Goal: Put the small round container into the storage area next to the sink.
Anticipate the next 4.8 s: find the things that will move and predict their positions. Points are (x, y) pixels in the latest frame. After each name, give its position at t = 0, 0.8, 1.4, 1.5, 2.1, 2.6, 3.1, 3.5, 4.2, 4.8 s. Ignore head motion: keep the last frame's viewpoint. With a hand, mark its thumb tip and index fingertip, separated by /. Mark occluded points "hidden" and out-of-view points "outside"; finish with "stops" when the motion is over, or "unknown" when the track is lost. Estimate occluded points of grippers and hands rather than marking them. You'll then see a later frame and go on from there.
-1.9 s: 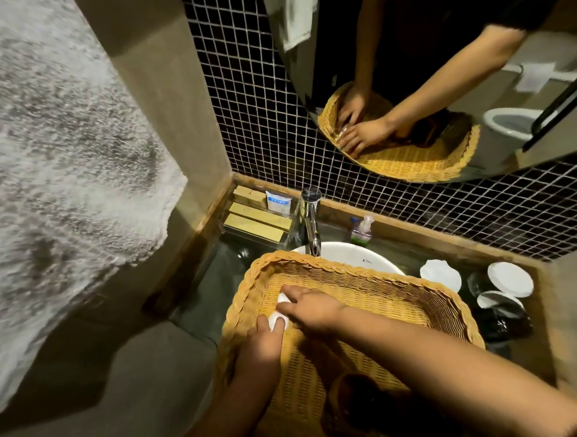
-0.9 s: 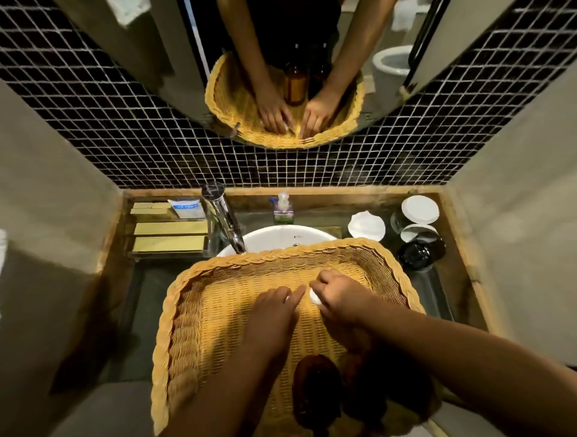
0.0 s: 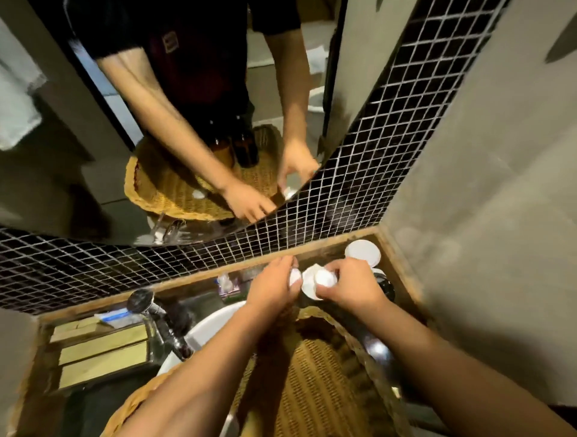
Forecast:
small round white container: (325, 278) (350, 286) (317, 281) (319, 280) (317, 283) (315, 288) (313, 295) (311, 302) (311, 302) hidden
small round white container: (294, 278) (324, 280) hidden hidden hidden hidden hidden hidden hidden hidden
small round white container: (229, 426) (229, 426) (229, 426) (229, 426) (229, 426) (229, 426) (229, 426) (229, 426) (243, 396) (326, 279)
left hand: (302, 281)/(296, 270) (329, 286)/(328, 273) (296, 288)/(298, 278) (291, 290)/(293, 281) (285, 289)/(287, 285) (281, 285)/(283, 283) (254, 343)/(254, 319) (200, 431)/(187, 392) (220, 422)/(207, 382) (302, 303)/(294, 277)
right hand: (316, 287)/(325, 282) (345, 289)/(349, 278) (314, 283)/(320, 277) (316, 285)/(321, 277) (320, 283)/(320, 275) (320, 287)/(319, 272) (272, 317)/(267, 282) (248, 429)/(216, 405) (235, 418)/(229, 396) (323, 279)/(318, 257)

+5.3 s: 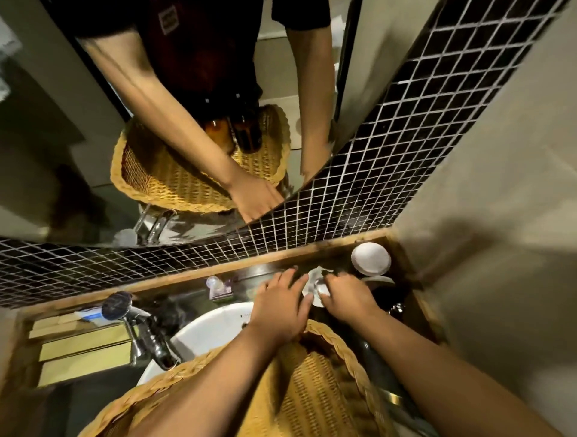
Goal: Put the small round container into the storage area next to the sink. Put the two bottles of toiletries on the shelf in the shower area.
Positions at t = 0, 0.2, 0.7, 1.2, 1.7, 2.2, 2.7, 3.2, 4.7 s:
left hand: (311, 292)/(306, 271) (310, 291)/(306, 273) (306, 294)/(304, 276) (303, 306)/(297, 281) (335, 396)/(327, 345) outside unknown
right hand: (321, 290)/(322, 276) (322, 291)/(321, 276) (321, 294)/(318, 273) (324, 291)/(320, 268) (362, 391)/(361, 340) outside unknown

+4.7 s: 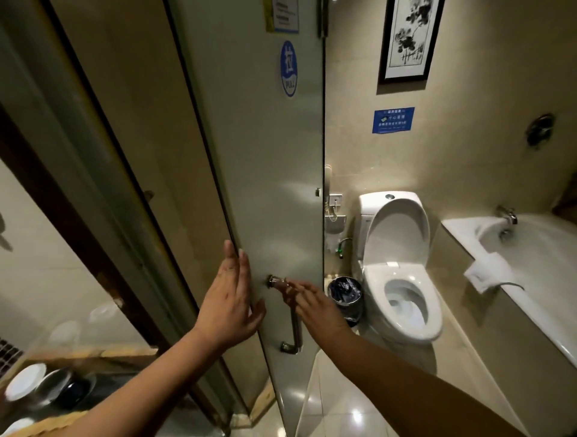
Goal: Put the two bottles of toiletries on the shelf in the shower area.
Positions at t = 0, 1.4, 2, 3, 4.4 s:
frosted glass shower door: (266, 198) (414, 156) (364, 154) stops
left hand: (264, 305)/(240, 248) (449, 253)/(481, 207) (365, 217)/(368, 190) outside outside
right hand: (305, 309)/(295, 295) (459, 287)/(477, 254) (368, 248)/(365, 228) outside outside

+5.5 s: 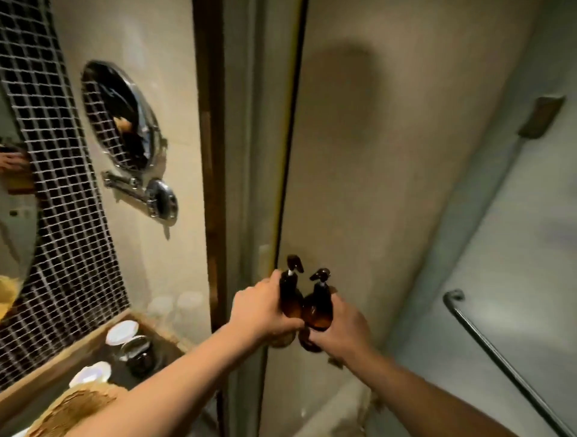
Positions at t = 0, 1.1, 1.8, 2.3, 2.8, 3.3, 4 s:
amber pump bottle with yellow label: (288, 308) (357, 208) (305, 167) (236, 165) (210, 177) (210, 187) (209, 190)
amber pump bottle with dark label: (316, 315) (375, 223) (317, 180) (259, 163) (225, 173) (224, 182) (223, 185)
left hand: (307, 319)/(286, 282) (364, 220)/(354, 200) (311, 173)/(296, 161) (239, 166)/(223, 152) (216, 180)/(194, 166) (215, 188)/(194, 175) (215, 192)/(196, 180)
right hand: (302, 331)/(317, 304) (363, 223)/(373, 211) (308, 184)/(315, 171) (252, 168)/(251, 154) (223, 177)/(214, 161) (222, 185)/(211, 173) (221, 186)/(212, 172)

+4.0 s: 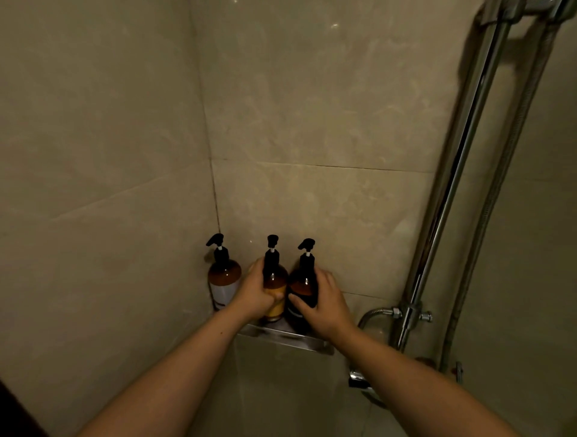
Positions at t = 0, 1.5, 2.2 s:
amber pump bottle with yellow label: (272, 288) (256, 281) (256, 281)
amber pump bottle with dark label: (304, 295) (287, 289) (286, 288)
left hand: (284, 295)/(274, 262) (269, 300)/(267, 265) (270, 307)/(266, 267)
right hand: (291, 294)/(310, 262) (281, 317)/(282, 280) (275, 315)/(285, 274)

